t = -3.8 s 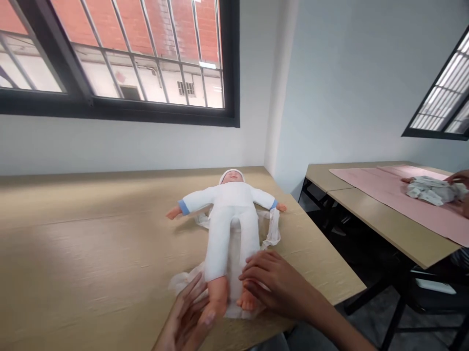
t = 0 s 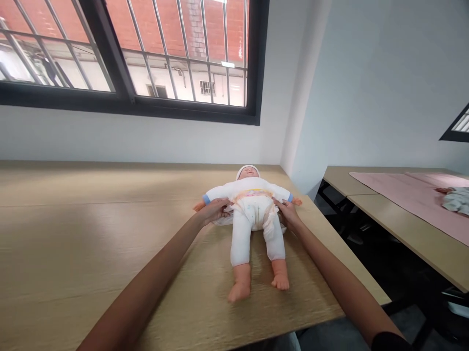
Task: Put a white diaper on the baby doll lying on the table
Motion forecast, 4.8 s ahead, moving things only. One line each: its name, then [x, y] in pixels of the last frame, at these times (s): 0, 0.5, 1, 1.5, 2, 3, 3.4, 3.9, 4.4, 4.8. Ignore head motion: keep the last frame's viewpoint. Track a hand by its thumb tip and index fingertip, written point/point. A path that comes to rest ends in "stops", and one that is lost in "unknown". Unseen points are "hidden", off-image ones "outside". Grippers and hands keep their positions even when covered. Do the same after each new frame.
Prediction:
left hand: [233, 206]/[229, 206] [226, 211]/[223, 211] [276, 212]/[275, 202] [276, 219]/[276, 211] [277, 220]/[275, 212] [279, 212]/[277, 212] [273, 202]/[273, 205] [278, 200]/[279, 200] [278, 203]/[277, 206] [276, 197]/[272, 204]

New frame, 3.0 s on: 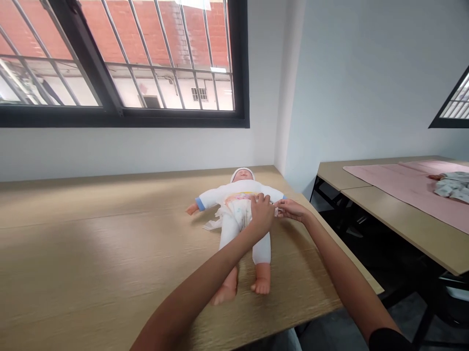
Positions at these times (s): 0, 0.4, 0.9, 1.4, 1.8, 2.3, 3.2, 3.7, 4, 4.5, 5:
left hand: [271, 212]/[271, 211] [265, 202]/[266, 204] [270, 200]/[271, 200] [270, 202]/[269, 205] [267, 197]/[264, 203] [269, 199]/[265, 204] [261, 194]/[252, 200] [256, 192]/[254, 197] [255, 192]/[255, 196] [251, 194]/[252, 198] [233, 190]/[235, 189]
right hand: [272, 206]/[275, 207] [279, 207]/[279, 203] [277, 200]/[274, 195] [276, 194]/[272, 191] [269, 203]/[267, 198] [267, 205]/[264, 201] [266, 199]/[269, 205] [268, 198]/[270, 204] [266, 195]/[269, 202] [263, 193]/[267, 194] [259, 196]/[255, 197]

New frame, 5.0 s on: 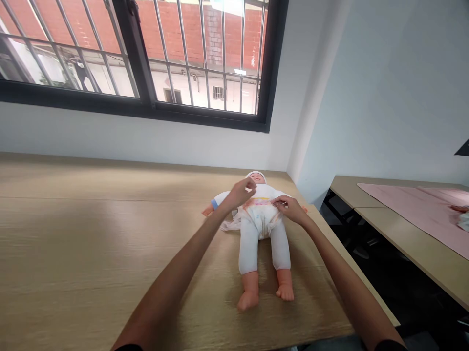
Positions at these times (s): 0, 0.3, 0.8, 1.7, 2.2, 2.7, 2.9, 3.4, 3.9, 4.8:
left hand: [252, 194]/[254, 193] [232, 231]/[232, 222] [236, 215]/[230, 219] [226, 210]/[227, 207] [227, 212]/[227, 210] [226, 214]/[228, 208] [233, 215]/[231, 207] [234, 217]/[228, 212] [235, 205]/[233, 200] [257, 205]/[252, 201]
right hand: [276, 203]/[271, 204] [273, 183]/[269, 184] [250, 202]/[247, 204] [234, 221]/[235, 216] [234, 223]/[231, 214] [236, 221]/[236, 213] [236, 221]/[235, 213] [236, 221]/[235, 210] [232, 218]/[240, 209] [256, 211]/[252, 201]

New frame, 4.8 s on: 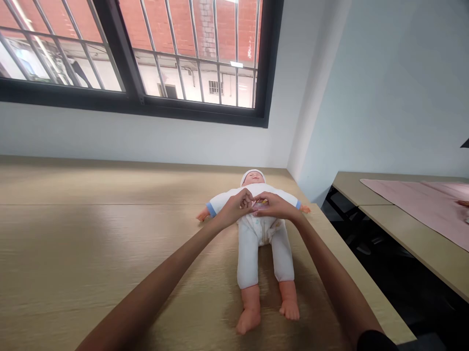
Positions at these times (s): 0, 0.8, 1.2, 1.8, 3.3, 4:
right hand: [255, 214]/[251, 203] [269, 205]/[262, 200] [270, 207]/[262, 201] [272, 202]/[267, 199] [266, 206]/[269, 209] [264, 203]/[261, 202]

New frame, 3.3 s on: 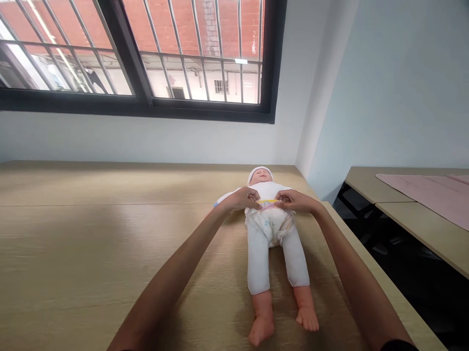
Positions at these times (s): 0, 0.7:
right hand: [275, 204]/[278, 208] [273, 202]/[270, 201]

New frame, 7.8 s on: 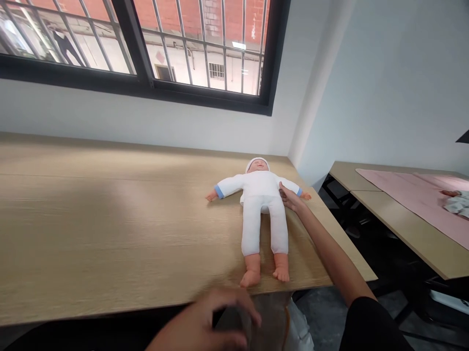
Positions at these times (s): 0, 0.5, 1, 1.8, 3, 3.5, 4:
white diaper: [293, 327] [293, 327] outside outside [435, 306] [381, 256] [351, 228]
baby doll in white outfit: [261, 198] [265, 198] [266, 200] [266, 200] [266, 201] [267, 195] [270, 175]
left hand: [247, 298]/[253, 296] [267, 208]/[257, 193] [262, 240]/[251, 222] [253, 241]/[257, 241] [265, 239]/[298, 242] [272, 208]/[297, 221] [287, 170]/[308, 179]
right hand: [281, 181]/[275, 191] [277, 213]/[280, 202] outside/[268, 347] [299, 348]/[286, 345] [458, 230]/[424, 213] unknown

